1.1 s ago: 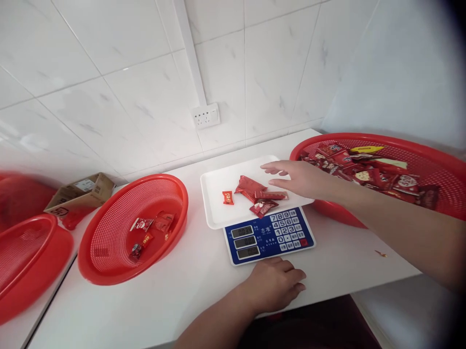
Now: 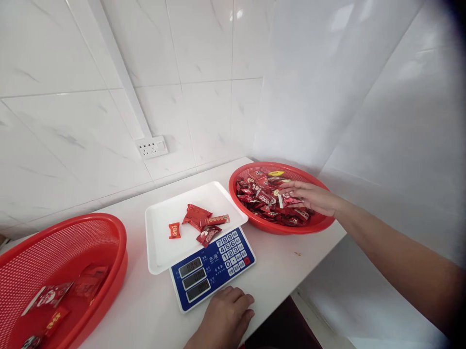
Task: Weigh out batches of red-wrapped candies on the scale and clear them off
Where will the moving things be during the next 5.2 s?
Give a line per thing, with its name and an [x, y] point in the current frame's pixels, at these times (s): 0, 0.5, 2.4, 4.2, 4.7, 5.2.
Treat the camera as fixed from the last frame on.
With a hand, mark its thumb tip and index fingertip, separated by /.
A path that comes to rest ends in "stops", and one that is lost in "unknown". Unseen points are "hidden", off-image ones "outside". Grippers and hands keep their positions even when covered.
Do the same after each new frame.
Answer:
red and white KitKat packet: hidden [282, 201] [188, 237] stops
right hand: [288, 194]/[280, 186] [277, 200]/[273, 189] [224, 221]/[215, 222] [272, 218]/[267, 212] [275, 205]/[274, 205] unknown

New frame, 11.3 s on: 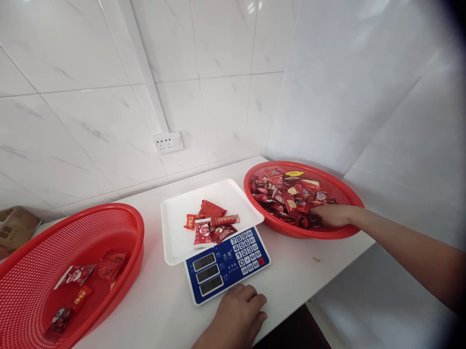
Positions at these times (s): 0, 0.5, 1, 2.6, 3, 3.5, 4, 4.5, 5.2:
red candy packet with white label: hidden hidden [323, 204] [282, 267] [261, 312] [268, 327] [263, 314] [234, 267] [210, 215]
left hand: [261, 317]/[266, 305] [262, 317]/[267, 306] [262, 317]/[267, 305] [273, 312]/[262, 284] [255, 323]/[256, 320] [260, 321]/[261, 336] [258, 311]/[257, 326] [230, 281]/[230, 280] [183, 225]/[190, 213]

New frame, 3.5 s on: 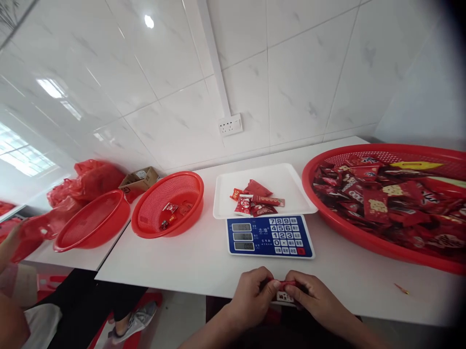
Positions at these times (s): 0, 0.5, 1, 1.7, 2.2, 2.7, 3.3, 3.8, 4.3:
small orange-red candy: [237, 194] [237, 194] [237, 194] [237, 194] [237, 195] [233, 194] [264, 266] [268, 268] [266, 274]
red candy packet with white label: [285, 292] [283, 281] [262, 234] [252, 190] stops
left hand: [276, 282]/[274, 292] [275, 273]/[273, 283] [253, 239]/[256, 240] [228, 192]/[235, 185] [230, 199]/[242, 184] [231, 196]/[238, 186] [261, 268]/[269, 255] [267, 268]/[270, 255] [268, 231]/[266, 211]
right hand: [279, 283]/[291, 297] [282, 281]/[286, 294] [287, 278]/[275, 275] [284, 272]/[274, 273] [279, 272]/[274, 274] [279, 273]/[274, 274] [266, 267]/[255, 268] [262, 271]/[264, 279] [261, 273]/[269, 283]

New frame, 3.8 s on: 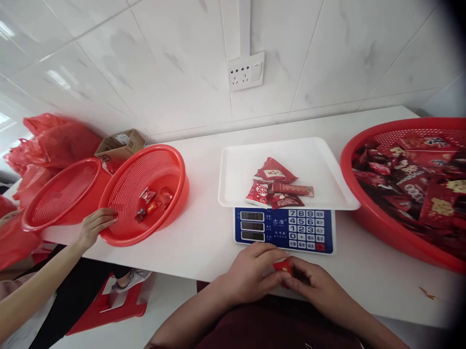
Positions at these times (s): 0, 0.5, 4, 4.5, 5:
long red candy stick: [293, 189] [293, 189] [297, 181] [239, 143] [202, 170]
dark red candy packet: [285, 201] [285, 201] [284, 191] [231, 156] hidden
left hand: [290, 276]/[293, 258] [300, 237]/[298, 208] [297, 201]/[282, 181] [239, 159]/[231, 150] [246, 211]/[247, 204]

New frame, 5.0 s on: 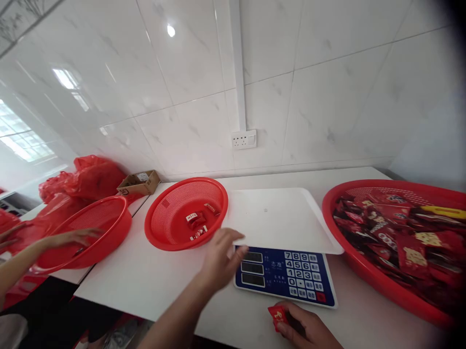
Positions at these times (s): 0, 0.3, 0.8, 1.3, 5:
small orange-red candy: [277, 314] [298, 256] [271, 230] stops
left hand: [244, 244]/[245, 239] [247, 258]/[251, 247] [192, 234]/[196, 225] [277, 299]/[288, 299] [290, 316]/[299, 322]
right hand: [276, 319]/[272, 323] [296, 261]/[289, 251] [300, 242]/[294, 228] [404, 255]/[395, 224] [423, 208]/[405, 199]

